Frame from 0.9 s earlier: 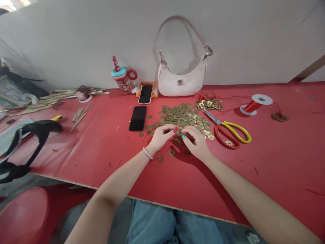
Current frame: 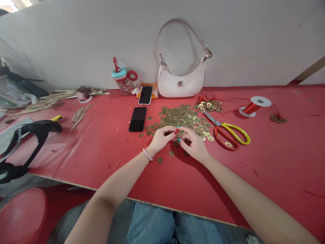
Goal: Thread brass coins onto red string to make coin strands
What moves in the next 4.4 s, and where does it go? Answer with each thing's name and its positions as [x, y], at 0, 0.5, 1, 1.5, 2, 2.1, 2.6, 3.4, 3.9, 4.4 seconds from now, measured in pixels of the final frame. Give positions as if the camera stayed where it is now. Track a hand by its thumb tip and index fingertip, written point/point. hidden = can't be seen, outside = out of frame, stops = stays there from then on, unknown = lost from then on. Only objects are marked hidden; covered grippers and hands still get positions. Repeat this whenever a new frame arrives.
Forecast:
red string: [177, 136] [176, 134] [176, 134] [176, 134] [181, 140] [181, 141] [183, 143] [185, 142] [180, 136] [180, 135]
left hand: [176, 134]/[178, 132] [175, 131]/[176, 129] [174, 130]/[176, 128] [174, 130]/[176, 128] [178, 135]/[181, 134] [178, 135]/[181, 134] [179, 136]/[181, 136] [182, 142]/[186, 142] [179, 136]/[180, 135] [178, 137]/[179, 137]
right hand: [181, 140]/[178, 129] [182, 142]/[177, 131] [184, 142]/[176, 130] [184, 143]/[175, 131] [183, 137]/[178, 131] [183, 136]/[179, 132] [185, 133]/[181, 133] [187, 133]/[183, 132] [183, 138]/[183, 137] [183, 139]/[181, 139]

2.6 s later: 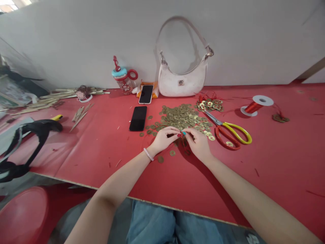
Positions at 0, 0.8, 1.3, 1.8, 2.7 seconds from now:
red string: [183, 142] [186, 141] [181, 136] [181, 134] [181, 139]
left hand: [180, 135]/[182, 136] [183, 141]/[186, 142] [180, 135]/[181, 135] [179, 137]/[180, 136] [180, 142]/[182, 143]

